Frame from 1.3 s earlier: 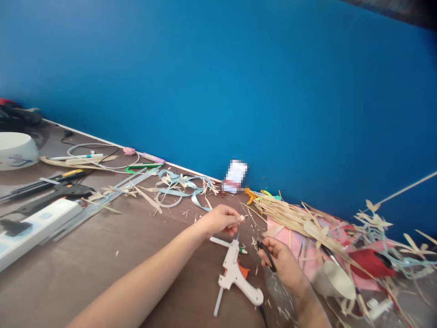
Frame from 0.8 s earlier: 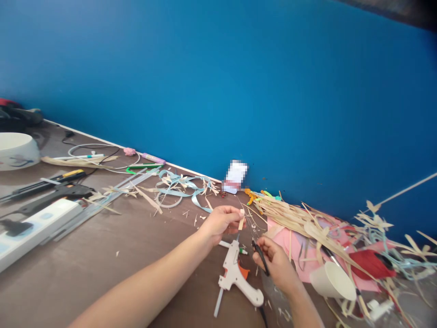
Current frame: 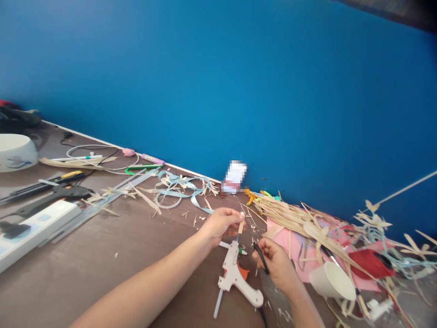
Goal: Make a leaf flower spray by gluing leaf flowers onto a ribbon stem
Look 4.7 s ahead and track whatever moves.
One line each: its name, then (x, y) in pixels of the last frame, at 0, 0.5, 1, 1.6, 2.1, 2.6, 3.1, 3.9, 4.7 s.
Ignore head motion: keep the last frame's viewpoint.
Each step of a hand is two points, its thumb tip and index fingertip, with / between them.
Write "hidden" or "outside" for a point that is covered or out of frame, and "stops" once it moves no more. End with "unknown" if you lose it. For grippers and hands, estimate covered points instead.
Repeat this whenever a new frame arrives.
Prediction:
small dried leaf strip: (242, 222) (242, 223) (242, 218) (237, 215) (237, 212) (236, 212) (237, 213) (237, 222) (237, 224)
left hand: (247, 215)/(241, 221) (248, 215)/(241, 222) (244, 218)/(240, 219) (241, 219)/(238, 216) (241, 213)/(237, 215) (241, 213)/(238, 216) (241, 214)/(240, 218) (241, 222)/(239, 228) (239, 225)/(238, 230)
right hand: (249, 253)/(259, 256) (248, 255)/(258, 255) (251, 253)/(260, 254) (249, 257)/(259, 257) (249, 256)/(259, 257) (249, 256)/(258, 258) (251, 254)/(259, 256) (251, 262)/(259, 259) (249, 262)/(259, 260)

